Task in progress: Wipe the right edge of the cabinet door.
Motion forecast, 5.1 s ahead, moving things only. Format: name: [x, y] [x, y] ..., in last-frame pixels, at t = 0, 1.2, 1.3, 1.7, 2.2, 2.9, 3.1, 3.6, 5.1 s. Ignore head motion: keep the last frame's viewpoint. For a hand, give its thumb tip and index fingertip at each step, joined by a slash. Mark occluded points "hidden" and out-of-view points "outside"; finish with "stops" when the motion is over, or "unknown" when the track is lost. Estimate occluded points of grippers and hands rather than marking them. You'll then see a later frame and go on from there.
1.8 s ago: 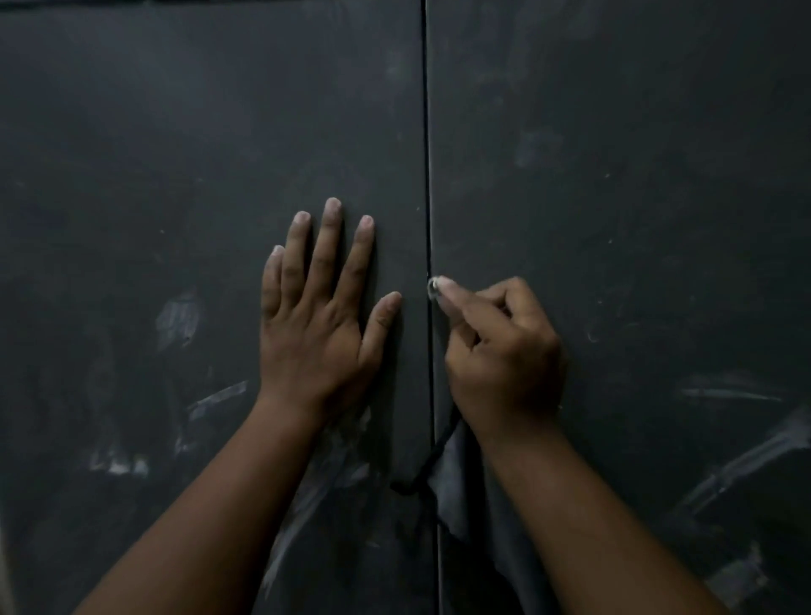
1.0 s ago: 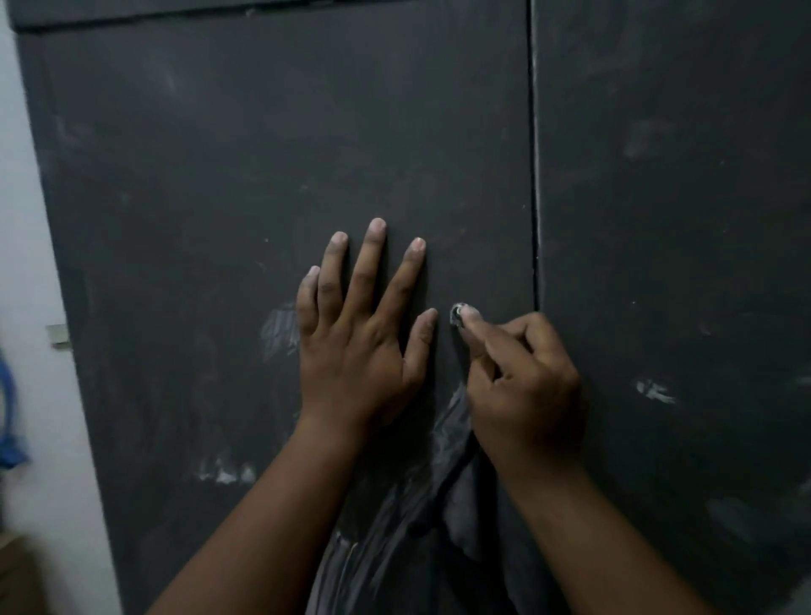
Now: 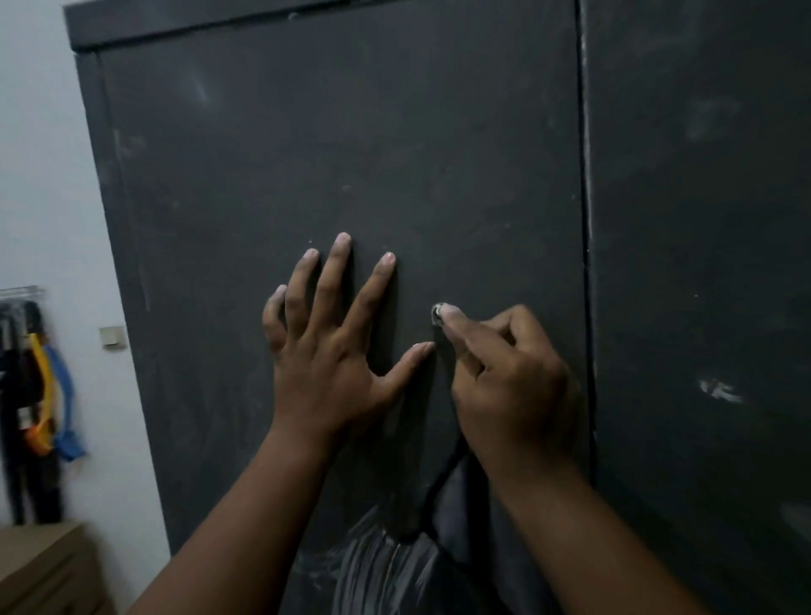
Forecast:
grey and green cleaning cloth: [476, 507] [375, 489] [372, 474] [345, 487] [345, 504] [299, 511] [273, 549] [225, 561] [128, 546]
left hand: [420, 343]/[377, 259] [325, 376]/[257, 267] [320, 375]/[252, 268] [294, 355]/[248, 274] [273, 348]/[242, 285] [222, 338]/[213, 294] [191, 327]/[138, 282] [141, 351]/[138, 314] [114, 380]/[183, 378]
right hand: [452, 330]/[441, 309] [383, 311]/[374, 296] [358, 283]/[358, 270] [351, 310]/[343, 297] [358, 317]/[360, 305] [290, 327]/[287, 320] [304, 380]/[288, 365] [252, 400]/[236, 383] [121, 377]/[135, 380]

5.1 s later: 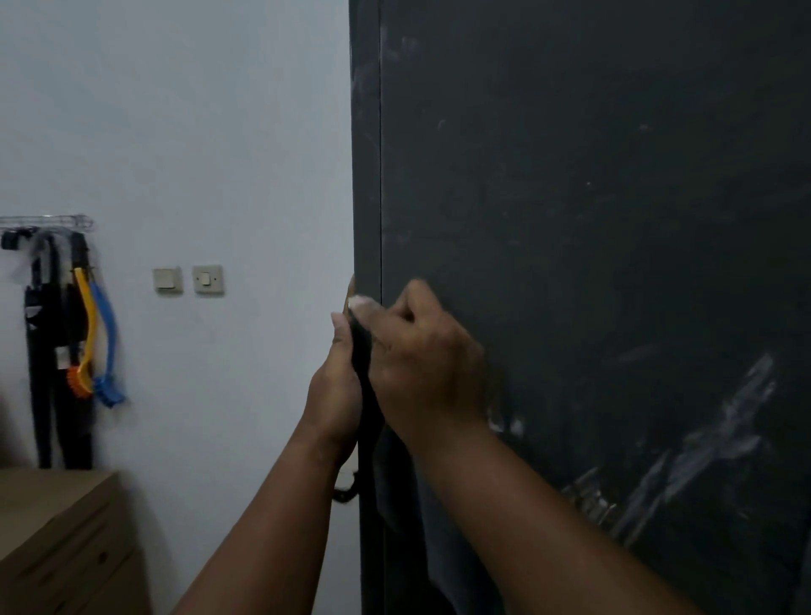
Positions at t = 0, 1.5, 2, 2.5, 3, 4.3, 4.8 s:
grey and green cleaning cloth: [399, 488] [463, 585] [476, 608] outside [532, 610] [511, 548] [530, 562]
left hand: [341, 314]/[395, 321] [351, 368]/[373, 363] [362, 381]/[360, 350] [399, 384]/[352, 343] [429, 361]/[397, 306] [435, 375]/[417, 317] [435, 375]/[416, 318]
right hand: [366, 311]/[375, 316] [448, 389]/[434, 375] [468, 410]/[451, 396] [490, 440]/[476, 420] [532, 427]/[516, 410] [519, 364]/[520, 351] [546, 381]/[545, 367]

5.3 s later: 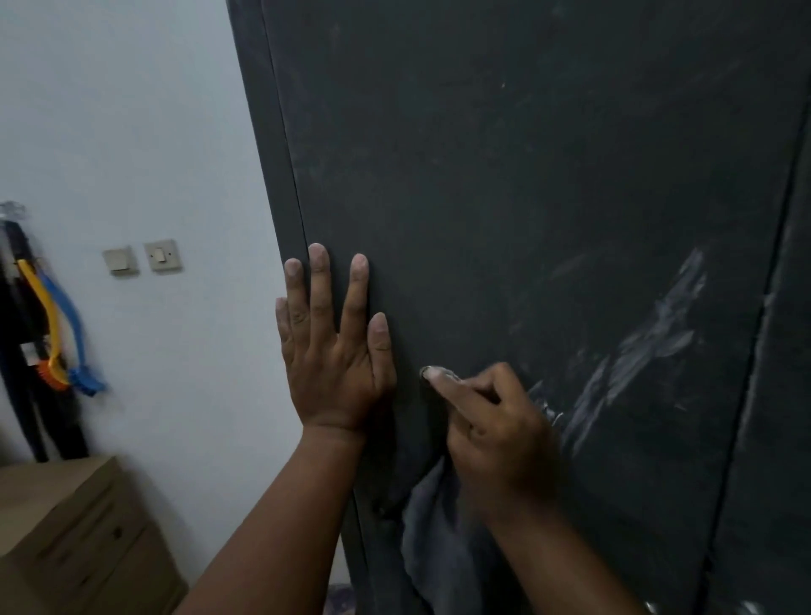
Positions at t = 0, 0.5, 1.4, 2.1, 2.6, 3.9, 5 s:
grey and green cleaning cloth: [444, 526] [521, 490] [582, 450] [627, 473] [658, 470] [725, 431] [651, 418]
left hand: [373, 312]/[345, 256] [429, 302]/[393, 245] [464, 285]/[438, 229] [517, 290]/[501, 235] [540, 289]/[525, 237] [565, 284]/[545, 228] [559, 287]/[542, 232]
right hand: [449, 385]/[432, 366] [497, 352]/[483, 332] [552, 286]/[543, 268] [593, 345]/[581, 321] [621, 341]/[612, 317] [701, 266]/[706, 250] [624, 251]/[615, 233]

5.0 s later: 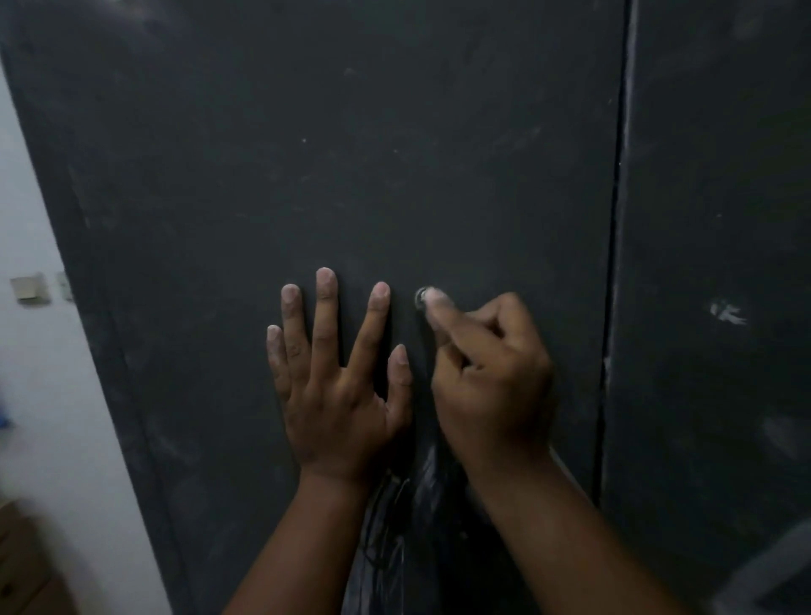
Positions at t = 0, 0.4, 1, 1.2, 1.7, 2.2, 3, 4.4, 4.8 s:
grey and green cleaning cloth: [450, 501] [497, 522] [453, 594] [460, 521] [464, 520] [528, 528] [595, 556] [597, 459] [616, 543]
left hand: [392, 344]/[368, 287] [390, 347]/[367, 290] [396, 356]/[370, 295] [396, 357]/[371, 296] [404, 371]/[380, 307] [414, 364]/[397, 304] [535, 319]/[518, 254] [532, 324]/[520, 259] [530, 324]/[518, 258]
right hand: [441, 311]/[431, 292] [495, 334]/[494, 314] [475, 416]/[482, 395] [487, 341]/[495, 322] [515, 347]/[522, 322] [560, 341]/[574, 315] [606, 394]/[614, 378] [616, 276]/[618, 260] [606, 371]/[609, 357]

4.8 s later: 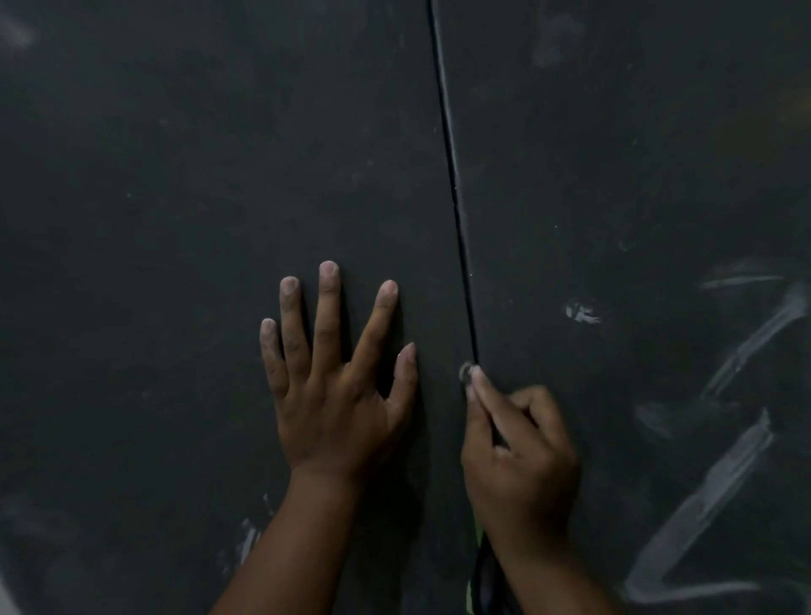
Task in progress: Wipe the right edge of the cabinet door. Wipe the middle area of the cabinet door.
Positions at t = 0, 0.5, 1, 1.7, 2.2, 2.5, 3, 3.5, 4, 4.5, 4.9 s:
grey and green cleaning cloth: [483, 558] [461, 415] [487, 464] [537, 480] [614, 559] [644, 600] [580, 614] [514, 508] [585, 475] [620, 450] [629, 467]
left hand: [401, 347]/[376, 286] [401, 346]/[376, 285] [414, 280]/[378, 210] [440, 303]/[418, 244] [514, 415]/[487, 374] [618, 476]/[606, 441] [542, 424]/[547, 405] [487, 319]/[484, 316] [514, 293]/[510, 293] [555, 292]/[554, 288] [553, 315]/[557, 309]
right hand: [475, 386]/[477, 371] [453, 213]/[452, 199] [468, 284]/[469, 270] [524, 304]/[525, 290] [587, 441]/[593, 422] [616, 450]/[610, 427] [566, 454]/[552, 409] [612, 290]/[638, 216] [627, 301]/[637, 236] [629, 294]/[661, 218] [633, 294]/[665, 217]

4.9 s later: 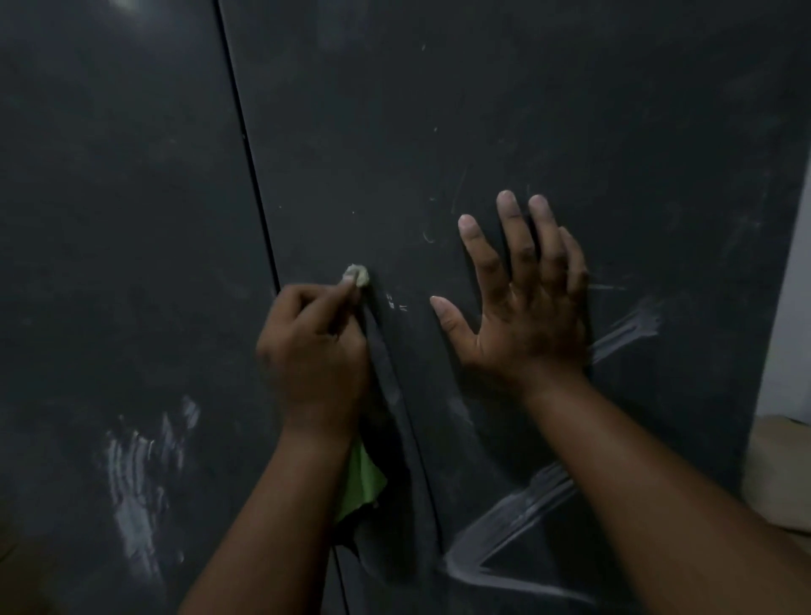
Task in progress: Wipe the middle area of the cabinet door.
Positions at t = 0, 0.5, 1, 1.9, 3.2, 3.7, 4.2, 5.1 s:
grey and green cleaning cloth: [380, 450] [389, 455] [367, 446] [411, 438] [463, 465] [462, 445] [504, 433] [595, 462]
left hand: [348, 299]/[354, 293] [349, 307]/[356, 298] [322, 301]/[328, 292] [419, 282]/[416, 275] [463, 321]/[466, 304] [476, 286]/[481, 286] [498, 278]/[501, 267] [556, 315]/[566, 297]
right hand: [444, 288]/[481, 210] [451, 293]/[479, 217] [457, 286]/[490, 214] [460, 292]/[501, 216] [567, 297]/[575, 241] [567, 299]/[578, 242] [585, 297]/[612, 238] [677, 323]/[724, 271]

